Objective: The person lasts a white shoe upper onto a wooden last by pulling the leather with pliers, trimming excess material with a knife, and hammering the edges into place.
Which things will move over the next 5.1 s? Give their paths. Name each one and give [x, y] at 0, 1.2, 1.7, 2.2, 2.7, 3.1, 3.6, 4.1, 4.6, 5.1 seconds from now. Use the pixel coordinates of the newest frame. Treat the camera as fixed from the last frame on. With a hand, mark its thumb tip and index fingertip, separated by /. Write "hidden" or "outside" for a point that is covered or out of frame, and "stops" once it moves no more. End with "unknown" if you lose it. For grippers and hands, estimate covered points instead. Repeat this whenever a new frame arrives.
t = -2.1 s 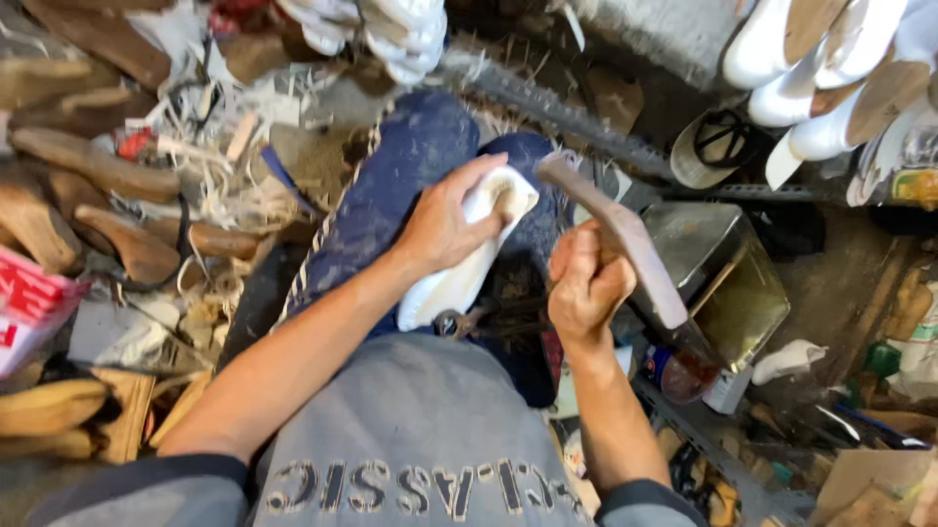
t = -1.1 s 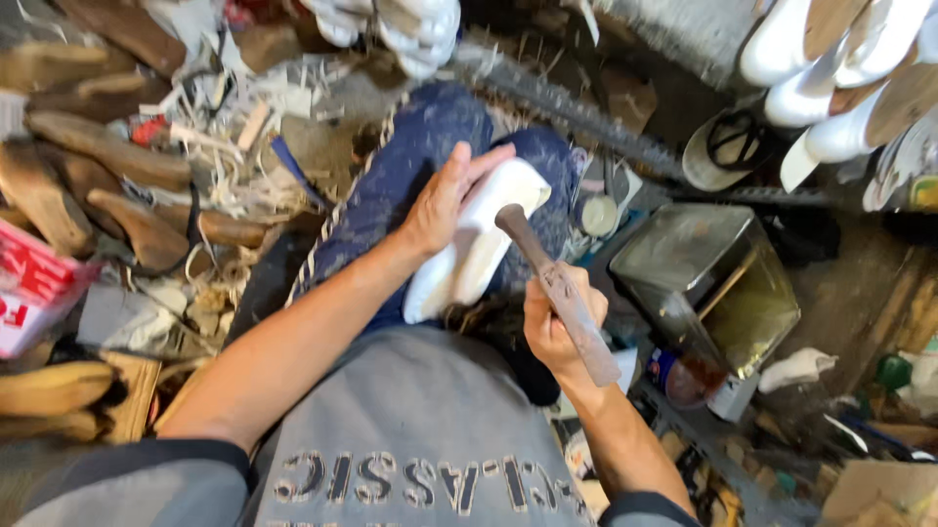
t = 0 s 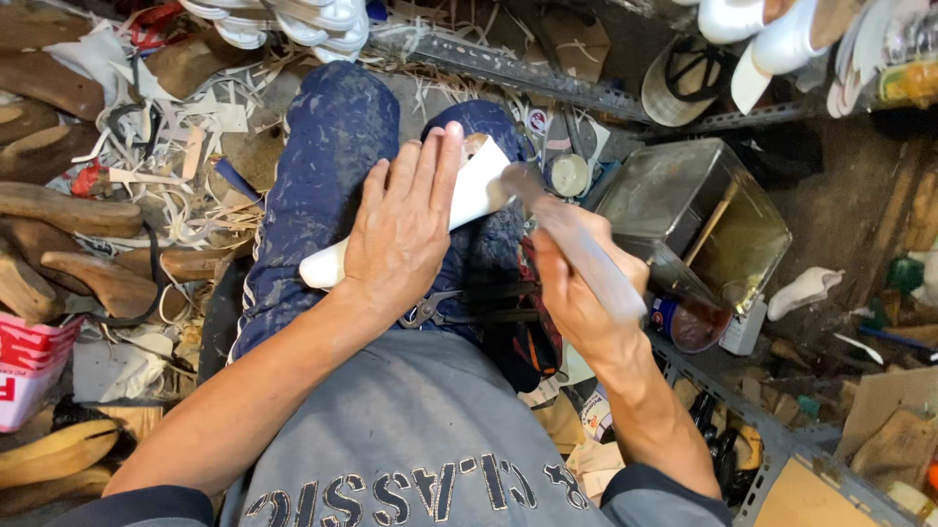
white shoe upper on wooden last: [454, 190] [416, 198] [463, 176] [485, 201] [399, 314] [341, 217] [363, 177] [348, 180] [346, 210] [337, 207]
wooden-handled cobbler's hammer: [575, 244] [575, 189] [597, 154] outside outside outside outside outside hidden hidden
metal pincer pliers: [466, 307] [466, 307] [466, 307] [466, 307] [466, 307] [451, 297] [489, 282] [425, 263] [421, 309] [406, 295]
left hand: [436, 193]/[451, 127] [351, 171]/[312, 92] [459, 225]/[473, 127] [456, 249]/[460, 147] [410, 360]/[358, 274] [369, 265]/[273, 145] [297, 109]/[269, 105] [279, 90]/[290, 40] [254, 112]/[335, 78] [222, 99]/[326, 91]
right hand: [547, 235]/[539, 204] [553, 195]/[542, 168] [571, 182]/[574, 176] [627, 25]/[607, 55] outside [470, 300]/[484, 283] [473, 315]/[452, 299] [427, 304]/[412, 271] [431, 351]/[388, 321] [408, 330]/[402, 333]

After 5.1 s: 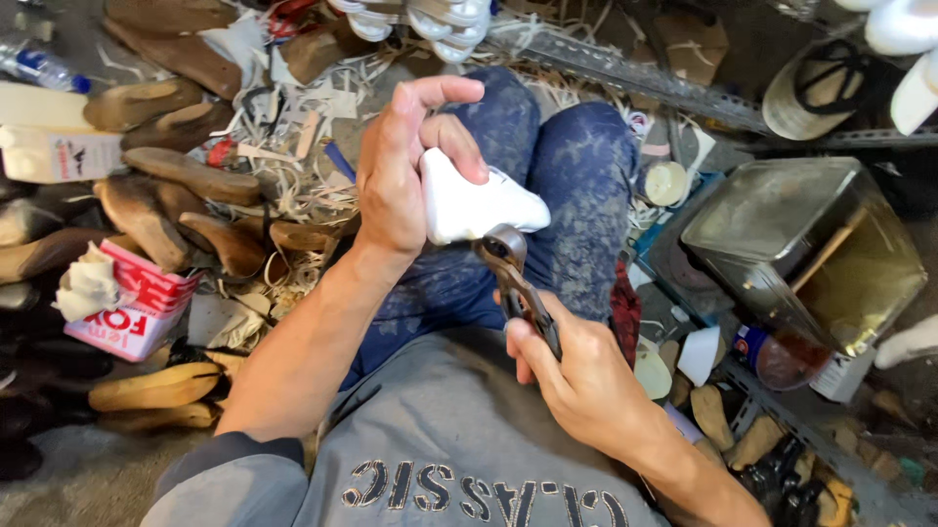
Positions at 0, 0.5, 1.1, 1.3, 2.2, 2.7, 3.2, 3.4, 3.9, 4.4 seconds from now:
white shoe upper on wooden last: [478, 201] [469, 210] [467, 203] [486, 170] [498, 167] [504, 170] [506, 180] [505, 178] [507, 171] [511, 165]
metal pincer pliers: [517, 290] [501, 287] [494, 277] [494, 260] [519, 243] [519, 252] [502, 268] [503, 260] [495, 254] [506, 252]
left hand: [402, 94]/[479, 89] [385, 123]/[451, 129] [424, 202]/[440, 151] [426, 188]/[437, 130] [461, 197]/[476, 149] [459, 201]/[474, 158] [473, 216]/[483, 171] [471, 213]/[481, 172] [456, 180]/[460, 141] [464, 193]/[465, 150]
right hand: [518, 324]/[509, 327] [512, 318]/[503, 333] [507, 306]/[500, 292] [501, 293]/[501, 291] [554, 267]/[543, 237] [521, 273]/[525, 298] [533, 303]/[527, 264] [523, 294]/[509, 258] [504, 286]/[487, 253] [524, 279]/[516, 266]

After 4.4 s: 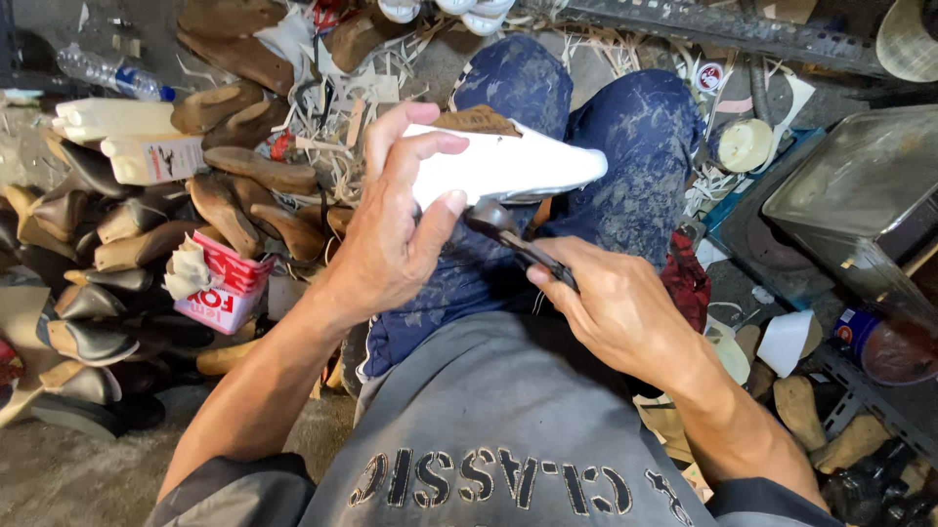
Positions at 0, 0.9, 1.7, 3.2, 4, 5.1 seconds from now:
white shoe upper on wooden last: [501, 160] [479, 188] [589, 160] [525, 178] [543, 177] [567, 169]
wooden-handled cobbler's hammer: hidden hidden outside [593, 193] [662, 186] [591, 211]
metal pincer pliers: [522, 244] [539, 284] [604, 307] stops
left hand: [450, 193]/[455, 147] [436, 213]/[436, 165] [549, 175]/[538, 114] [525, 200]/[521, 137] [532, 202]/[526, 136] [511, 206]/[491, 121]
right hand: [536, 275]/[531, 260] [550, 310]/[574, 307] outside [571, 192]/[563, 163] [605, 202]/[618, 198] [563, 224]/[563, 181]

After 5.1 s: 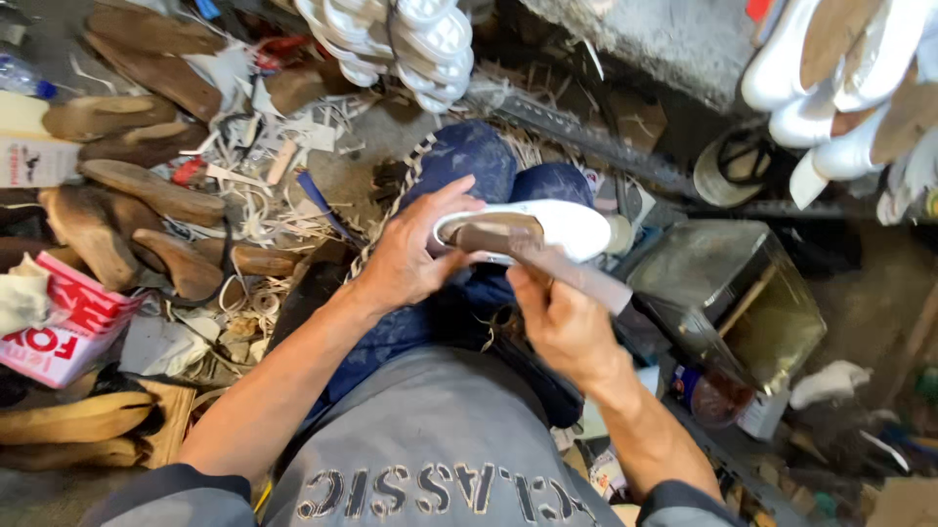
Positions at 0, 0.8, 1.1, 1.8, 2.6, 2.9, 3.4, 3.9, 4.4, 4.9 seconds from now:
white shoe upper on wooden last: [528, 230] [475, 210] [490, 226] [518, 228] [512, 244] [520, 239] [524, 241] [504, 235] [500, 243] [498, 243]
wooden-handled cobbler's hammer: [545, 263] [714, 97] stops
metal pincer pliers: [525, 356] [525, 356] [530, 350] [530, 299] [571, 298] [569, 293] [574, 297] [543, 307] [548, 298] [532, 303]
left hand: [480, 254]/[468, 184] [450, 246]/[441, 163] [467, 266]/[456, 185] [491, 230]/[513, 181] [497, 271]/[537, 216] [496, 263]/[541, 212] [521, 262]/[543, 221] [507, 253]/[526, 224] [498, 260]/[515, 230] [491, 266]/[503, 231]
right hand: [522, 272]/[519, 239] [588, 254]/[596, 252] [533, 365]/[543, 352] [527, 322]/[513, 314] [596, 327]/[581, 324] [587, 326]/[586, 294] [636, 330]/[608, 291] [581, 340]/[583, 315] [587, 317]/[575, 288] [540, 331]/[532, 301]

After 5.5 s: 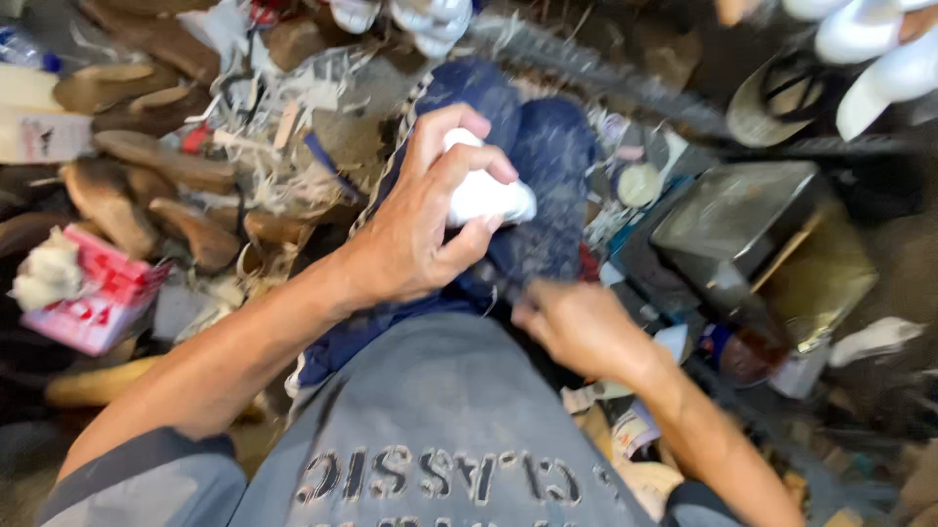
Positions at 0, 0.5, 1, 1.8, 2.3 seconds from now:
white shoe upper on wooden last: [484, 187] [489, 172] [495, 151] [494, 173] [521, 180]
wooden-handled cobbler's hammer: [733, 10] outside [660, 198] [670, 142] [490, 171]
metal pincer pliers: [520, 297] [529, 334] stops
left hand: [489, 225]/[506, 180] [510, 197]/[511, 136] [521, 187]/[518, 119] [441, 155]/[443, 110] [511, 182]/[473, 132]
right hand: [520, 314]/[529, 300] outside [613, 212]/[606, 213] [640, 171]/[620, 174] [524, 171]/[514, 178]

